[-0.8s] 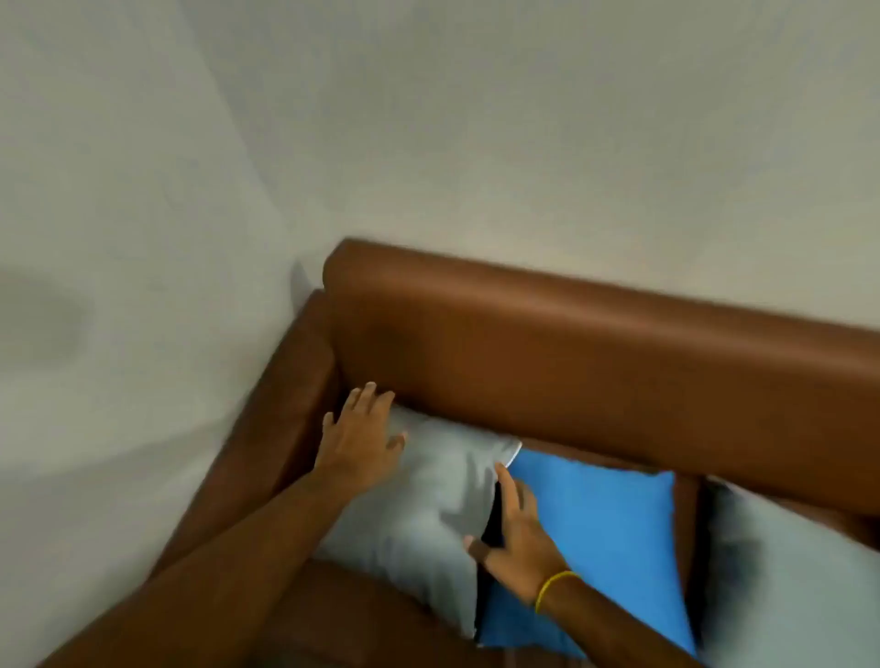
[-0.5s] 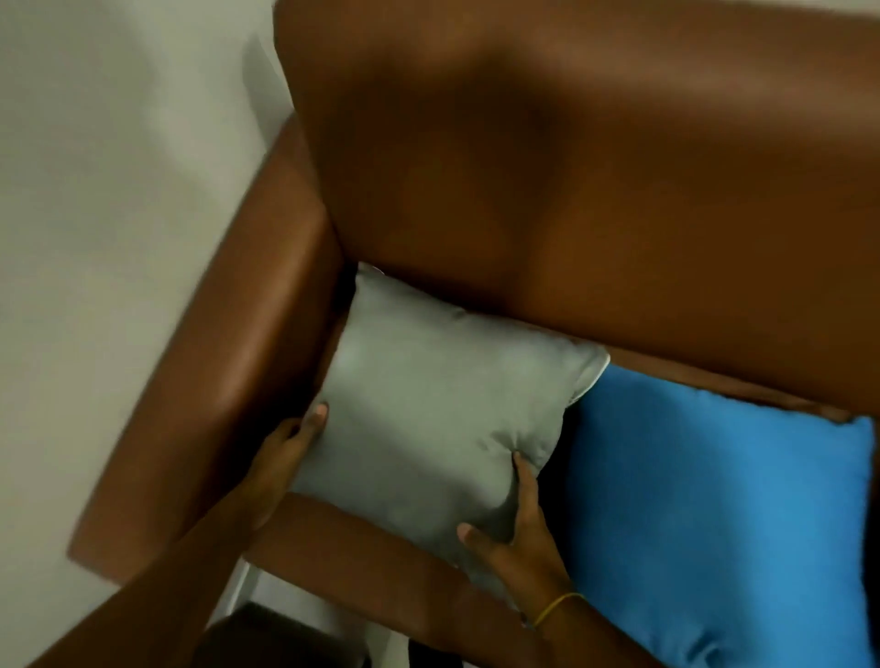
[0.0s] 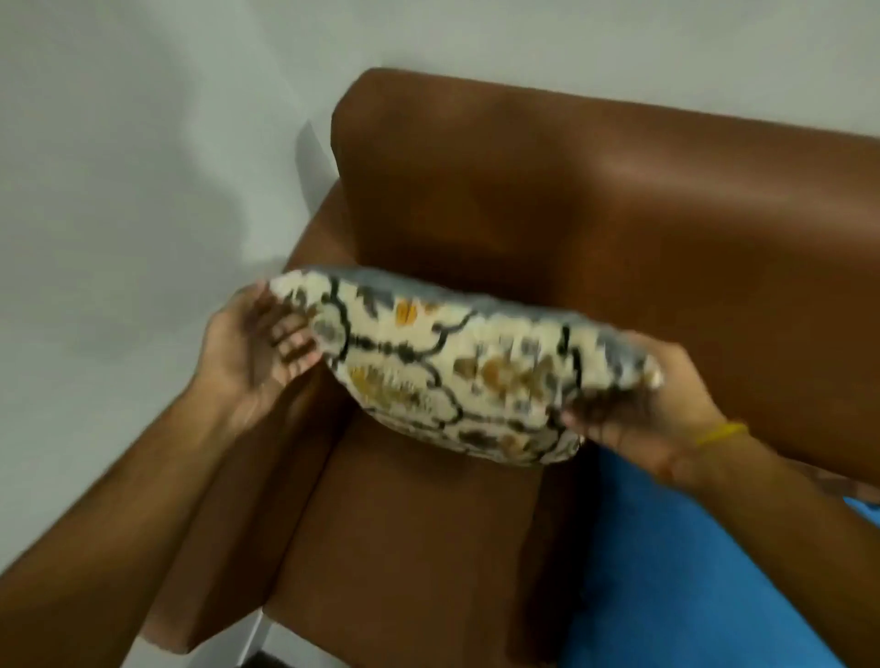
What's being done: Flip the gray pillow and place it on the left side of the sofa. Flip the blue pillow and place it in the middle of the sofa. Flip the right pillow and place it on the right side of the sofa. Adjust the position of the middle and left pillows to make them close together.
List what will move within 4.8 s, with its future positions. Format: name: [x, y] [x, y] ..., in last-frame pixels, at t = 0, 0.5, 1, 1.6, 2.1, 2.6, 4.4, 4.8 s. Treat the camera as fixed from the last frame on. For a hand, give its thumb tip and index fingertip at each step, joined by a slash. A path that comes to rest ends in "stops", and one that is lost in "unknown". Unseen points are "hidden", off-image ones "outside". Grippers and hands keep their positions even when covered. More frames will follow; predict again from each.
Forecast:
gray and cream floral pillow: [461, 369] [439, 324] stops
blue fan-patterned pillow: [701, 585] [701, 585] [759, 627] [879, 467] stops
left hand: [275, 287]/[294, 310] [455, 483]/[435, 458] [677, 656]/[636, 623] outside/[779, 393] outside outside outside outside/[829, 592]
right hand: [605, 332]/[558, 350] [801, 608]/[809, 614] outside outside outside outside unknown

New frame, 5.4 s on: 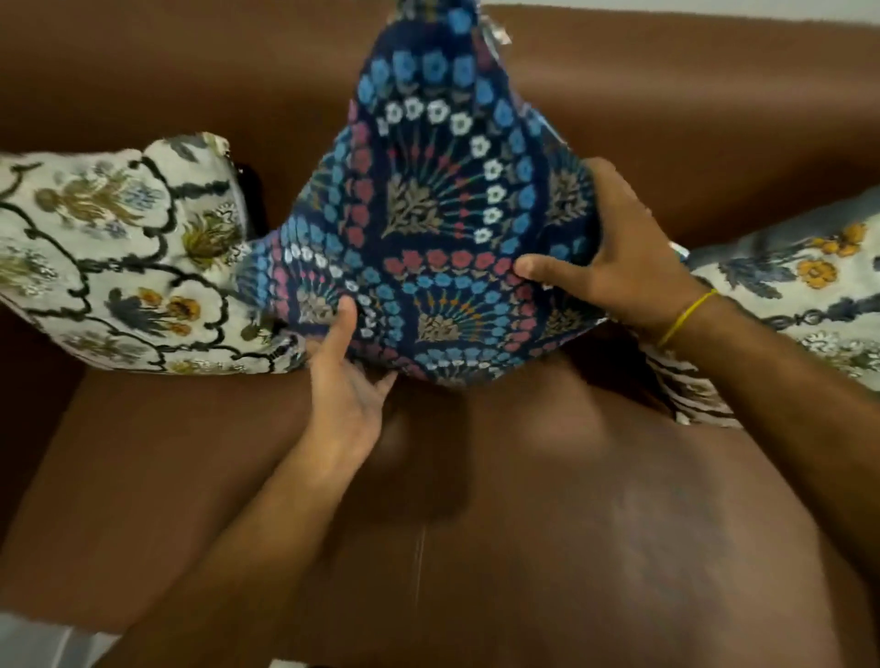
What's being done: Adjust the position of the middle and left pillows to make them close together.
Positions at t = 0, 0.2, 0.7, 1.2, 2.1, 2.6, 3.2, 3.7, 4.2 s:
gray and cream floral pillow: [131, 259] [131, 259] [131, 259] [148, 258] outside outside outside outside [11, 228]
blue fan-patterned pillow: [440, 234] [428, 243] [456, 271] [456, 271] [456, 271] [488, 271] [448, 247] [432, 250] [432, 248]
left hand: [359, 304]/[347, 299] [357, 289]/[339, 304] [256, 373]/[282, 380] [65, 316]/[150, 299] [10, 234]/outside [155, 264]/[127, 196] [129, 244]/[101, 175] [108, 263]/[94, 169] [336, 397]/[366, 321]
right hand: [508, 255]/[547, 184] [481, 258]/[526, 196] [263, 288]/[335, 96] [59, 254]/[105, 155] [134, 283]/[167, 187] [344, 258]/[359, 233] [293, 192]/[321, 166] [438, 273]/[546, 182] [684, 499]/[859, 401]

